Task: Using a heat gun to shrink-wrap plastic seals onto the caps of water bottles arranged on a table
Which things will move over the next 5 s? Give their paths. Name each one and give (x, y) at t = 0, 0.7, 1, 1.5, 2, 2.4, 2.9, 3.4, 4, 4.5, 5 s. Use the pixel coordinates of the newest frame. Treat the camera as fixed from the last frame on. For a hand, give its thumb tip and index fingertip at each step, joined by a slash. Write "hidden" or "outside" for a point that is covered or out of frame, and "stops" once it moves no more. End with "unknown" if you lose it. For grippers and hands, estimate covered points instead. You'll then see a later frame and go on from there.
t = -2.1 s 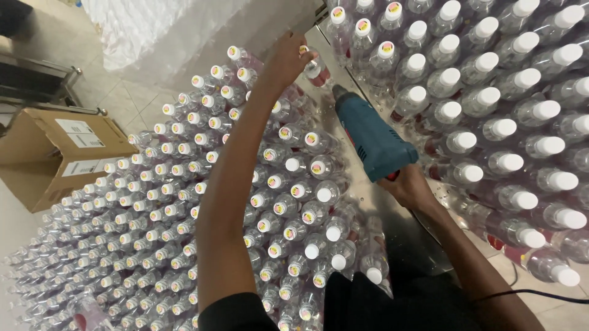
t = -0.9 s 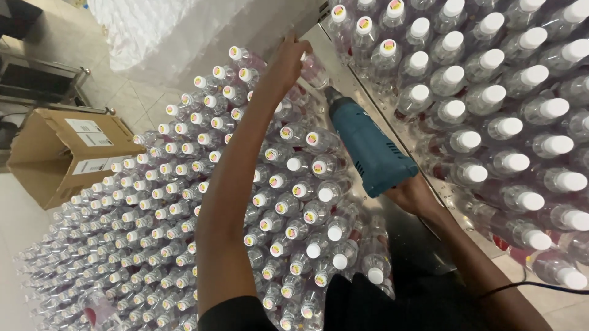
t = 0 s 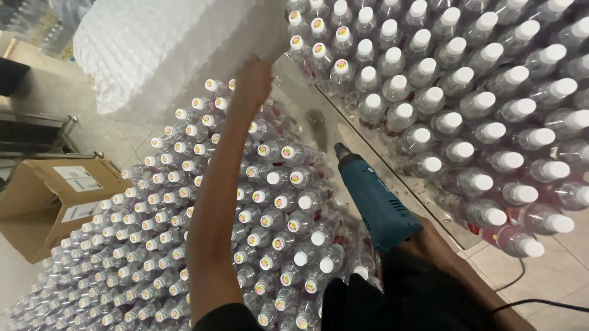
teal heat gun: (375, 199) (401, 210) (399, 211) (401, 213) (398, 213) (399, 207) (401, 209) (399, 202) (380, 189) (372, 184) (371, 185)
water bottle with stickered cap: (260, 95) (245, 96) stops
water bottle with white cap: (371, 111) (352, 134) (349, 144) (346, 147) (341, 149) (330, 134) (264, 79) (247, 76) stops
water bottle with stickered cap: (303, 57) (303, 57) (303, 57) (303, 57) (303, 57) (303, 57) (303, 57) (303, 57) (310, 102) (309, 115) (309, 116)
left hand: (274, 80)/(271, 72) (350, 125)/(344, 115) (345, 133)/(345, 120) (346, 135)/(345, 125) (338, 136)/(338, 124) (319, 122)/(324, 114) (245, 69)/(250, 57) (267, 54)/(277, 38) (307, 88)/(298, 86) (303, 104)/(306, 95) (304, 103)/(307, 92)
right hand: (392, 241)/(396, 220) (414, 260)/(418, 242) (411, 257)/(414, 239) (413, 257)/(419, 241) (409, 259)/(417, 244) (410, 265)/(418, 240) (421, 251)/(422, 225) (410, 232)/(413, 211) (390, 227)/(397, 212) (379, 218)/(387, 210) (378, 223)/(384, 209)

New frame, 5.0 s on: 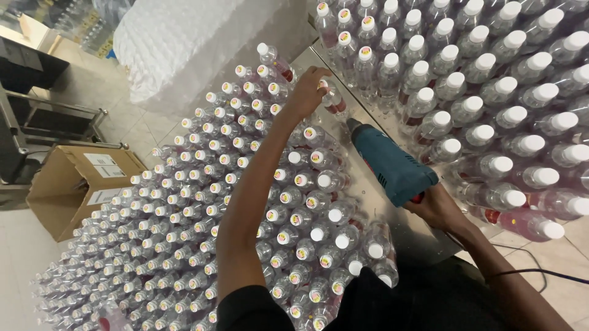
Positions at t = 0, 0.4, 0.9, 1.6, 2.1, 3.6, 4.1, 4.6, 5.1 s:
teal heat gun: (390, 163) (393, 166) (391, 161) (393, 174) (396, 180) (390, 184) (393, 183) (400, 188) (417, 189)
water bottle with stickered cap: (332, 97) (330, 100) (326, 91) (298, 73) (290, 71) stops
water bottle with stickered cap: (347, 53) (347, 53) (347, 53) (347, 53) (347, 53) (332, 109) (321, 106) (302, 89) (302, 89)
water bottle with stickered cap: (365, 69) (365, 69) (365, 69) (365, 69) (365, 69) (365, 69) (365, 69) (365, 69) (351, 112)
left hand: (328, 85)/(331, 75) (326, 88)/(321, 84) (322, 90)/(323, 79) (282, 69)/(290, 57) (346, 45)/(347, 23) (326, 104)/(333, 92) (309, 103)/(315, 93) (347, 69)/(372, 44) (353, 101)/(345, 92)
right hand: (396, 199)/(403, 187) (398, 200)/(402, 188) (403, 204)/(405, 190) (406, 211)/(408, 202) (410, 218)/(412, 204) (403, 218)/(410, 214) (407, 223)/(414, 210) (413, 227)/(422, 204) (418, 235)/(428, 213)

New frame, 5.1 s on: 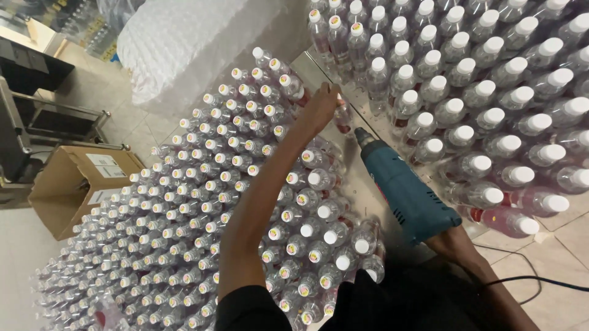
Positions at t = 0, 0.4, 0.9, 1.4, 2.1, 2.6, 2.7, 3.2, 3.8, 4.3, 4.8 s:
teal heat gun: (405, 188) (400, 195) (399, 195) (391, 198) (400, 202) (403, 213) (410, 215) (420, 208) (413, 215) (414, 217) (422, 233)
water bottle with stickered cap: (342, 114) (346, 135) (341, 133) (342, 135) (304, 112) (300, 115) stops
water bottle with white cap: (378, 81) (378, 81) (378, 81) (378, 81) (378, 81) (383, 95) (381, 102) (366, 147) (365, 145) (363, 149) (330, 128)
left hand: (345, 103)/(338, 95) (348, 123)/(338, 116) (338, 122)/(335, 116) (336, 123)/(339, 115) (295, 112)/(300, 102) (390, 73)/(389, 70) (381, 83)/(379, 82) (369, 130)/(359, 124) (368, 131)/(362, 122) (365, 136)/(364, 126) (325, 122)/(329, 114)
right hand: (405, 233)/(416, 212) (407, 234)/(416, 228) (411, 240)/(415, 223) (408, 242)/(416, 232) (413, 245)/(425, 233) (419, 254)/(426, 248) (423, 256)/(430, 250) (421, 248)/(431, 235) (423, 260)/(431, 248) (424, 263)/(433, 252) (433, 275)/(436, 264)

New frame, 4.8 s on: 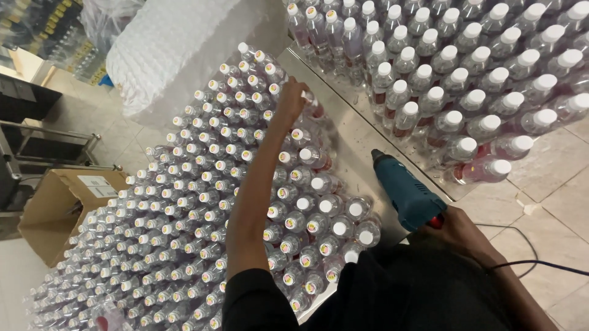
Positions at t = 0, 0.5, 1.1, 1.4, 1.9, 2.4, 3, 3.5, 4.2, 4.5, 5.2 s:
teal heat gun: (407, 191) (425, 210) (475, 210) (479, 211) (479, 207) (471, 213) (464, 221) (458, 233) (466, 235) (469, 232) (468, 207)
water bottle with white cap: (405, 121) (405, 121) (387, 150) (389, 160) (395, 166) (389, 167) (390, 176) (378, 168) (328, 120) stops
water bottle with white cap: (395, 99) (395, 99) (395, 99) (395, 99) (395, 99) (395, 99) (395, 99) (395, 99) (395, 99) (391, 113) (387, 159)
left hand: (307, 103)/(310, 95) (382, 110)/(399, 99) (388, 143)/(378, 137) (390, 154)/(378, 145) (391, 149)/(382, 146) (388, 154)/(384, 144) (385, 164)/(393, 157) (366, 155)/(371, 144) (374, 101)/(385, 82) (381, 113)/(386, 101) (378, 153)/(371, 138)
right hand: (421, 227)/(423, 218) (445, 249)/(450, 239) (515, 247)/(507, 232) (517, 247)/(520, 239) (520, 246)/(510, 233) (509, 251)/(504, 236) (499, 260)/(507, 251) (492, 273)/(481, 249) (497, 278)/(487, 248) (508, 273)/(489, 235) (510, 242)/(493, 226)

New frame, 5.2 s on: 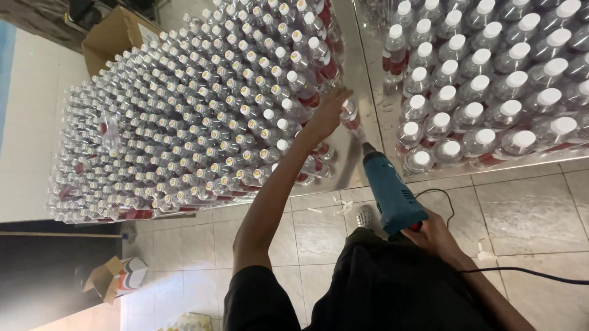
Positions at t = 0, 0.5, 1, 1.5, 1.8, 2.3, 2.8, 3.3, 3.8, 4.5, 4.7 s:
teal heat gun: (392, 191) (387, 192) (378, 194) (378, 196) (374, 198) (382, 197) (381, 185) (378, 188) (372, 191) (367, 194) (373, 199)
water bottle with white cap: (351, 116) (348, 121) (341, 117) (316, 76) (315, 71) stops
water bottle with white cap: (394, 51) (394, 51) (394, 51) (394, 51) (394, 51) (359, 87) (346, 99) (342, 104) (338, 108) (314, 101) (311, 100)
left hand: (347, 108)/(350, 93) (349, 107)/(352, 97) (343, 108)/(347, 101) (315, 75)/(322, 59) (372, 50)/(396, 25) (356, 76)/(352, 66) (349, 92)/(351, 81) (349, 88)/(353, 82) (347, 93)/(345, 88) (318, 85)/(318, 82) (313, 95)/(317, 85)
right hand: (402, 230)/(400, 214) (392, 231)/(400, 212) (387, 233)/(389, 216) (380, 233)/(387, 214) (379, 234)/(387, 215) (387, 237)/(393, 211) (384, 225)/(392, 208) (384, 230)/(387, 207) (380, 231)/(381, 208) (370, 233)/(379, 214) (374, 232)/(384, 219)

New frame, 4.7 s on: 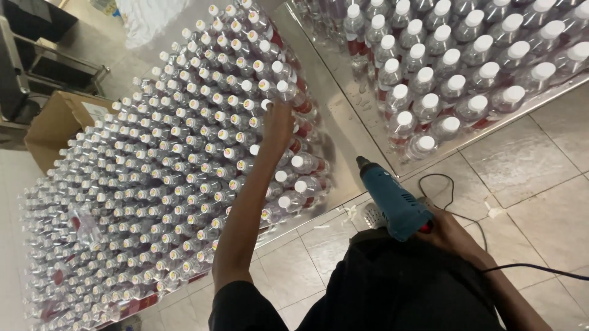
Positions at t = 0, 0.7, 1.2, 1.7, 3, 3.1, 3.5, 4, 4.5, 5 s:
teal heat gun: (392, 200) (389, 202) (397, 187) (395, 191) (383, 195) (383, 193) (392, 208) (410, 209) (415, 190) (417, 200)
water bottle with white cap: (396, 102) (366, 118) (339, 125) (335, 121) (333, 122) (326, 121) (305, 105) stops
water bottle with white cap: (400, 128) (400, 128) (400, 128) (400, 128) (400, 128) (400, 128) (400, 128) (382, 120) (342, 138) (341, 139)
left hand: (294, 118)/(294, 108) (360, 109)/(357, 100) (338, 118)/(334, 105) (333, 113)/(331, 106) (329, 116)/(328, 106) (324, 113)/(322, 104) (335, 102)/(338, 86) (380, 122)/(376, 113) (338, 137)/(338, 122) (339, 132)/(331, 122)
right hand: (407, 233)/(411, 217) (409, 237)/(409, 218) (411, 229)/(413, 210) (413, 229)/(411, 213) (403, 231)/(400, 199) (402, 230)/(399, 195) (410, 245)/(411, 211) (444, 244)/(430, 210) (448, 224)/(429, 195) (448, 233)/(434, 207)

